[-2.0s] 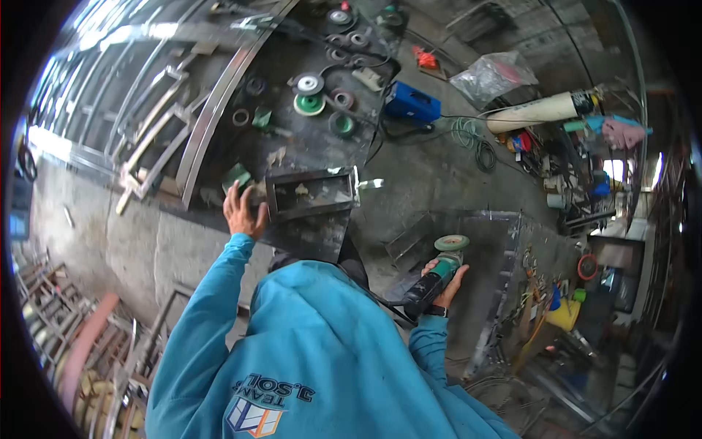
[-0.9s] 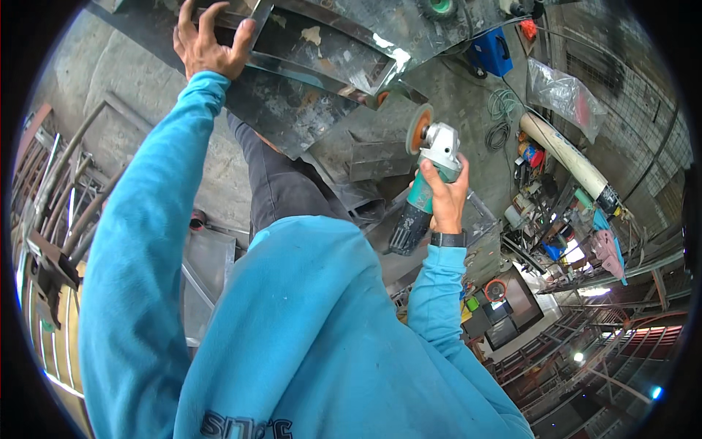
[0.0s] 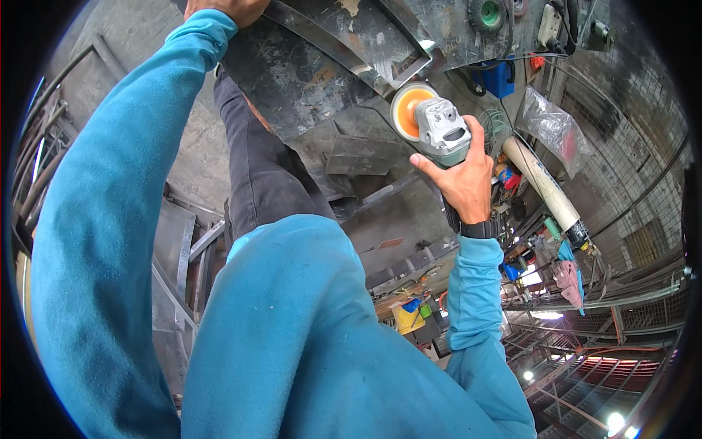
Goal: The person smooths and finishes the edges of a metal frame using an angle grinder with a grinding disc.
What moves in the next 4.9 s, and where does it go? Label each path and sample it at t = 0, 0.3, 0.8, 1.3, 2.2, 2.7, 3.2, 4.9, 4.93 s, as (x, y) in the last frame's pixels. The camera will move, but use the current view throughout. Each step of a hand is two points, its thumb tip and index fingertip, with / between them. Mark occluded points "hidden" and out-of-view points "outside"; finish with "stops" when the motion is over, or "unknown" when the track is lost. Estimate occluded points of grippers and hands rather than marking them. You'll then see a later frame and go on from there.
teal angle grinder with orange disc: (443, 145) (437, 148) (439, 147) (442, 146) (438, 146) (435, 152) (414, 166) (412, 155) (413, 157)
right hand: (417, 156)/(465, 115) (409, 161)/(455, 116) (408, 155)/(455, 116) (410, 150)/(459, 117) (407, 155)/(456, 119) (403, 160)/(452, 124) (384, 177)/(434, 141) (386, 166)/(437, 126) (387, 166)/(438, 126)

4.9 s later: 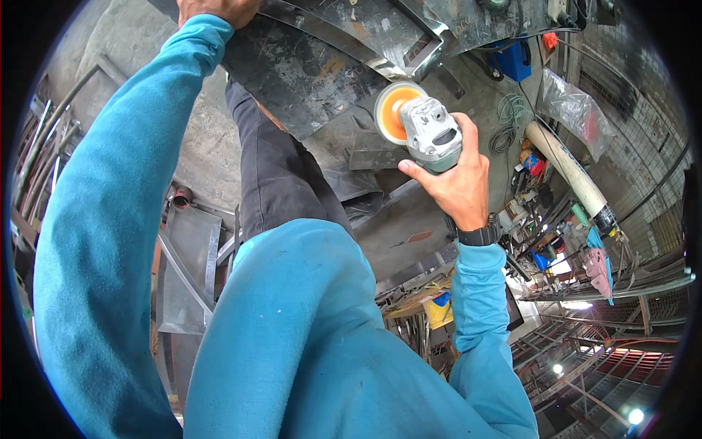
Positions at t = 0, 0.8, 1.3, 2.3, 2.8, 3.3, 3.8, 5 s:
teal angle grinder with orange disc: (433, 146) (416, 171) (405, 160) (428, 147) (445, 141) (447, 139) (468, 157) (463, 160)
right hand: (407, 158)/(456, 111) (382, 179)/(436, 135) (371, 160)/(430, 126) (395, 138)/(454, 123) (424, 124)/(470, 118) (424, 123)/(469, 112) (445, 148)/(487, 126) (445, 144)/(478, 129)

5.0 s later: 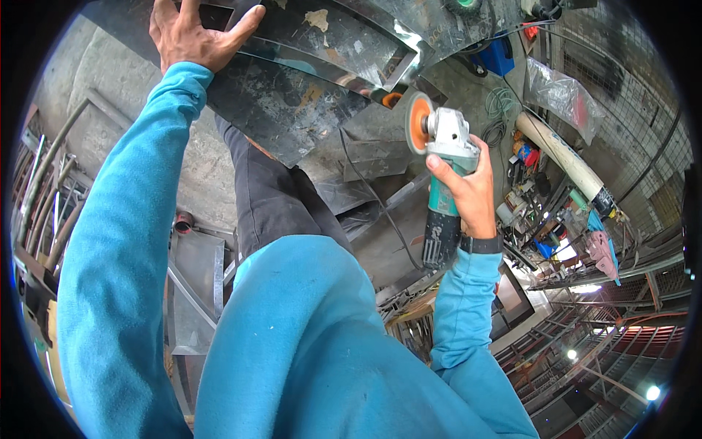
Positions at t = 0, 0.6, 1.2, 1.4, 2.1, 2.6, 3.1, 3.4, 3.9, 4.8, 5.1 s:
teal angle grinder with orange disc: (448, 170) (437, 157) (442, 174) (435, 157) (436, 159) (427, 168) (455, 157) (452, 140) (457, 123) (466, 113) (468, 112)
right hand: (428, 158)/(461, 137) (424, 142)/(452, 126) (422, 160)/(458, 140) (413, 143)/(458, 126) (414, 145)/(462, 128) (404, 159)/(451, 137) (429, 147)/(478, 128) (422, 142)/(471, 110) (424, 131)/(472, 93) (436, 122)/(481, 82) (437, 120)/(482, 80)

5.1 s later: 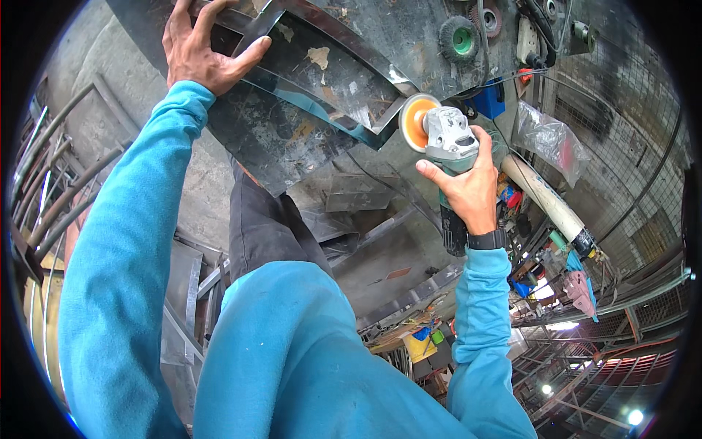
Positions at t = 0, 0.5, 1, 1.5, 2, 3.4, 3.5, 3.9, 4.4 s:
teal angle grinder with orange disc: (451, 158) (449, 152) (437, 159) (426, 158) (424, 157) (389, 279) (386, 288) (386, 308) (370, 321)
rectangular steel frame: (327, 72) (327, 72) (323, 71) (323, 75) hidden (326, 71) (328, 71) (318, 74) (326, 55)
right hand: (420, 164)/(467, 127) (421, 158)/(470, 119) (405, 158)/(457, 123) (395, 150)/(450, 126) (392, 148)/(450, 127) (385, 267)/(411, 244) (384, 276)/(409, 255) (389, 301)/(406, 284) (376, 316)/(392, 305)

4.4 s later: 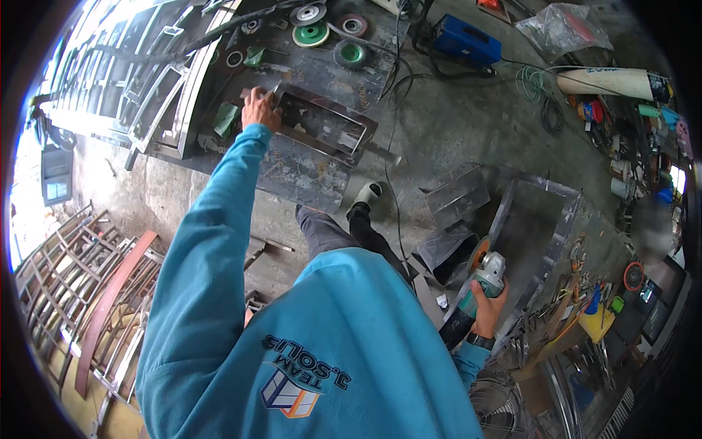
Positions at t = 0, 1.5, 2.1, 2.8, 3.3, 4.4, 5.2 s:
teal angle grinder with orange disc: (476, 293) (464, 222) (508, 231) (498, 245) (472, 244) (446, 249) (452, 188)
rectangular steel frame: (321, 124) (271, 136) stops
green polishing compound block: (225, 119) (342, 152) (521, 167) (515, 195) hidden (234, 147) (234, 147)
left hand: (277, 112)/(273, 95) (321, 132)/(348, 111) (532, 184)/(532, 155) (523, 216)/(528, 194) (385, 129)/(379, 114) unknown
right hand: (473, 282)/(498, 270) (493, 206)/(471, 195) (506, 232)/(531, 201) (503, 245)/(519, 216) (496, 236)/(497, 219) (481, 244)/(443, 230) (488, 166)/(444, 167)

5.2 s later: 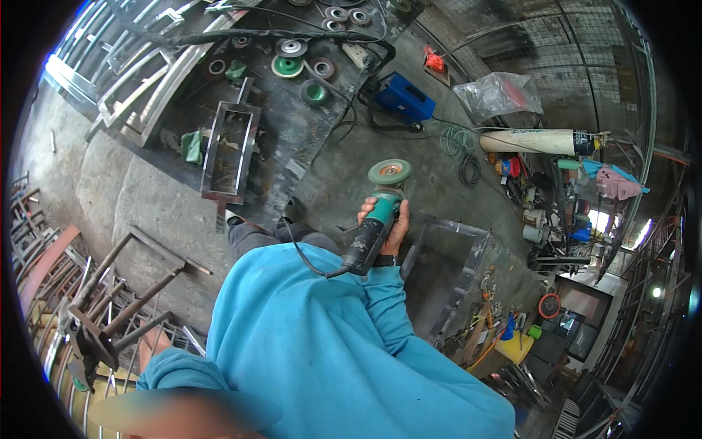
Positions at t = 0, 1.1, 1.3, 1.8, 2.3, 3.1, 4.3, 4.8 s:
teal angle grinder with orange disc: (378, 216) (403, 200) (381, 197) (316, 196) (289, 200) (284, 198) (288, 190) (289, 190)
rectangular steel frame: (230, 151) (242, 148) (246, 152) (255, 143) (264, 139) (260, 146) stops
right hand: (410, 201)/(374, 199) (428, 173)/(398, 180) (385, 166)/(371, 180) (302, 209)/(311, 164) (285, 222)/(285, 174) (279, 221)/(283, 173) (278, 211)/(289, 165) (277, 209)/(291, 164)

